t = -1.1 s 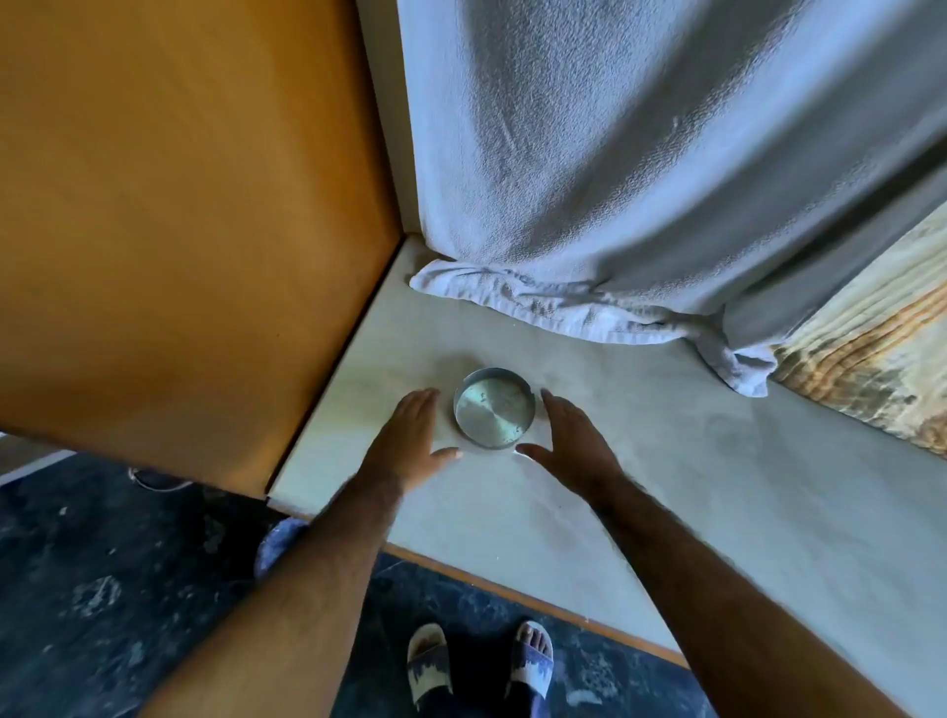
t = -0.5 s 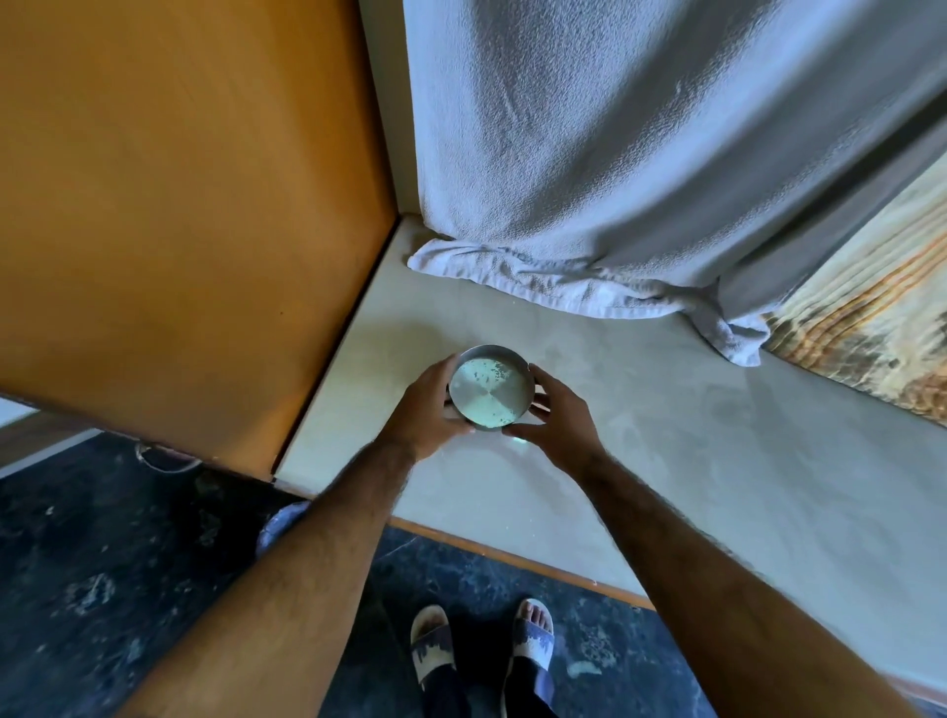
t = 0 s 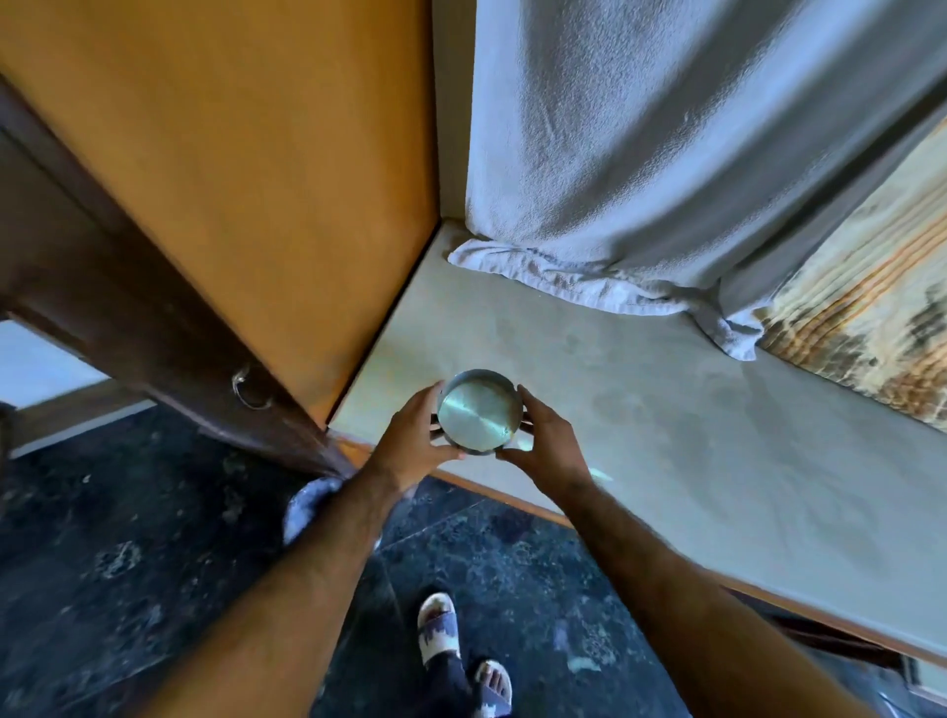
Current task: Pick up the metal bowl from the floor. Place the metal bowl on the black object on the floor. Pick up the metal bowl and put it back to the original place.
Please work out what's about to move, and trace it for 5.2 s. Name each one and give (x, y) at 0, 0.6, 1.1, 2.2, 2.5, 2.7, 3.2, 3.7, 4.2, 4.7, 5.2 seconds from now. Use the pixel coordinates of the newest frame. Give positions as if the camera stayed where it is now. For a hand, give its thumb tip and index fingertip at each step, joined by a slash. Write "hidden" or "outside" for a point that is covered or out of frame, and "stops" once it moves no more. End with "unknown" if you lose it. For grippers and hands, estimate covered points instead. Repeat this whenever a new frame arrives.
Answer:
round metal bowl: (479, 412) (331, 511) (230, 537) (305, 504) (305, 510) (303, 514) (291, 525) (275, 531) (250, 535) (337, 471) (480, 382)
left hand: (465, 458)/(446, 387) (305, 568)/(287, 499) (207, 580)/(193, 529) (287, 501)/(286, 515) (288, 511)/(285, 524) (288, 519)/(285, 529) (276, 548)/(266, 527) (237, 540)/(243, 533) (211, 549)/(215, 539) (298, 476)/(301, 461) (446, 390)/(441, 377)
right hand: (494, 461)/(516, 391) (364, 540)/(366, 469) (274, 543)/(261, 498) (323, 497)/(333, 500) (324, 507)/(327, 513) (320, 514)/(323, 519) (313, 506)/(312, 518) (300, 527)/(297, 514) (283, 534)/(284, 521) (360, 471)/(365, 459) (512, 377)/(514, 366)

